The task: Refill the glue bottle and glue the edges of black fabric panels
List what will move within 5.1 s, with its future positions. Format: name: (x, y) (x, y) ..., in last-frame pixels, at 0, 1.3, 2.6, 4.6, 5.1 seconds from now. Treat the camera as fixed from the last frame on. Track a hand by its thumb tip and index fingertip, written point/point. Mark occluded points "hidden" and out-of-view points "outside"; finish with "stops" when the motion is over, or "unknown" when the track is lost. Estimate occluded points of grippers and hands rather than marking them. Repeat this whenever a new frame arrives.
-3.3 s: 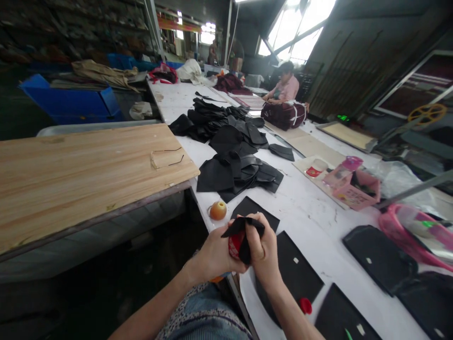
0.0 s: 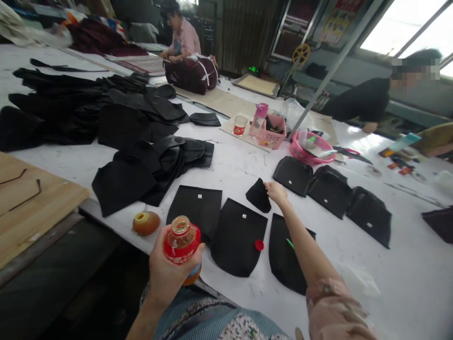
red-labelled plastic drink bottle: (183, 249) (189, 257) (213, 254) (230, 114) (230, 115)
small black fabric scrap: (258, 195) (268, 196) stops
red bottle cap: (259, 245) (262, 240) (206, 236) (233, 97) (233, 98)
left hand: (202, 243)/(181, 231) (208, 254)/(190, 234) (226, 259)/(211, 240) (236, 112)/(231, 112) (201, 129)/(199, 123)
right hand: (262, 190)/(266, 187) (259, 244)/(261, 237) (214, 242)/(218, 234) unknown

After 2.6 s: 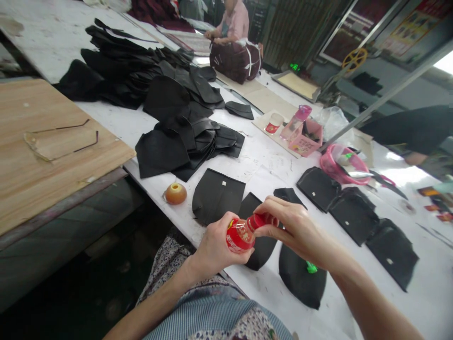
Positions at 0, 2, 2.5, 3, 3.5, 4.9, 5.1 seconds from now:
red-labelled plastic drink bottle: (238, 239) (268, 108) stops
small black fabric scrap: (290, 198) (290, 198) (290, 201) (302, 190) (222, 174) (172, 189) (172, 188)
red bottle cap: (256, 221) (279, 91) stops
left hand: (252, 248)/(239, 226) (276, 108)/(270, 107) (245, 117)/(244, 111) (167, 209)/(155, 187) (187, 199)/(175, 177) (183, 198)/(174, 185) (183, 198)/(175, 185)

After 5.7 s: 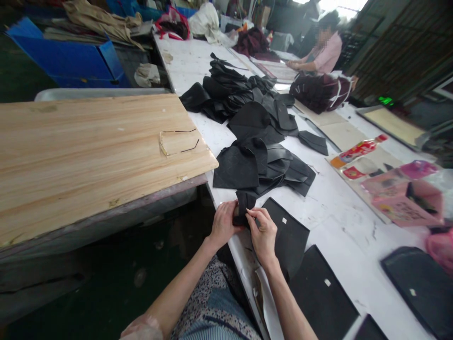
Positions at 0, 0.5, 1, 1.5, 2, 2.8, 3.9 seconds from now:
small black fabric scrap: (243, 207) (243, 209) (252, 218) (244, 217) (246, 212) (258, 210) (244, 213)
right hand: (249, 213)/(245, 215) (249, 213)/(248, 213) (257, 214)/(255, 216) (247, 216)/(247, 220) (246, 217)/(248, 217) (257, 216)/(257, 212) (247, 205)/(249, 208)

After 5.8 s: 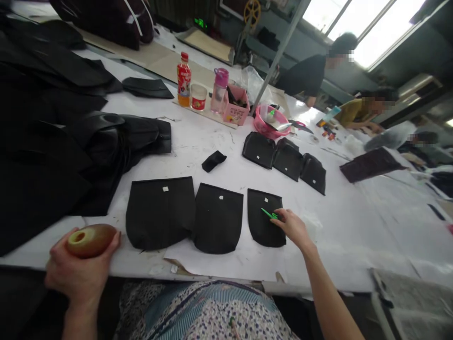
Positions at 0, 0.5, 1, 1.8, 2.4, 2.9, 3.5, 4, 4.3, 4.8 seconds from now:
green nozzle cap: (271, 215) hidden hidden (162, 206) (52, 239) (37, 248) (52, 239) (50, 240) (59, 237) (58, 236)
left hand: (118, 231)/(70, 227) (116, 230)/(78, 228) stops

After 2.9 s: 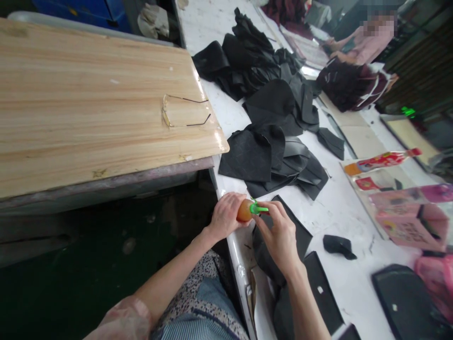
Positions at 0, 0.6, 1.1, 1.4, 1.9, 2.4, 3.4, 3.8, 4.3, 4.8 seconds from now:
amber glue squeeze bottle: (244, 211) (243, 210) (243, 210) (243, 210) (243, 210) (242, 210) (302, 262) (358, 339) outside outside
green nozzle cap: (257, 209) (257, 206) (256, 206) (256, 206) (257, 206) (259, 210) (381, 288) hidden outside hidden
left hand: (250, 217)/(249, 198) (250, 217)/(248, 198) (250, 217)/(248, 198) (250, 217)/(247, 197) (250, 217)/(247, 198) (248, 216)/(248, 200) (317, 293)/(308, 253) outside/(364, 308) outside outside
right hand: (258, 214)/(256, 206) (253, 210)/(258, 208) (255, 209)/(253, 206) (251, 207)/(259, 211) (251, 204)/(253, 206) (251, 211)/(251, 206) (338, 270)/(344, 274) unknown

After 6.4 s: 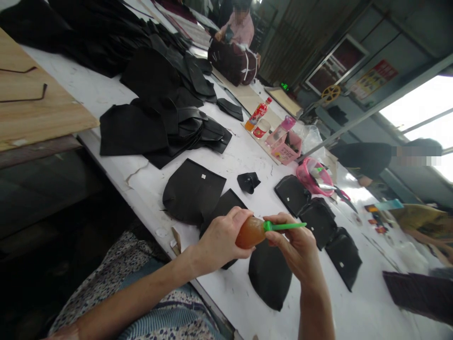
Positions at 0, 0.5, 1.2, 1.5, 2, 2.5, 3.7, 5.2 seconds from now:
amber glue squeeze bottle: (248, 232) (249, 229) (248, 230) (252, 242) (246, 227) (250, 235) (247, 249) (245, 243)
green nozzle cap: (276, 227) (275, 222) (274, 225) (280, 236) (271, 219) (275, 223) (273, 241) (269, 238)
left hand: (250, 246)/(253, 216) (251, 244)/(253, 213) (248, 241)/(253, 213) (256, 267)/(261, 229) (249, 240)/(251, 213) (255, 251)/(257, 220) (252, 277)/(259, 241) (248, 264)/(256, 231)
right hand: (265, 230)/(264, 223) (270, 235)/(272, 210) (263, 226)/(269, 226) (273, 243)/(271, 226) (263, 222)/(268, 223) (263, 225)/(266, 221) (267, 247)/(261, 235) (257, 238)/(265, 236)

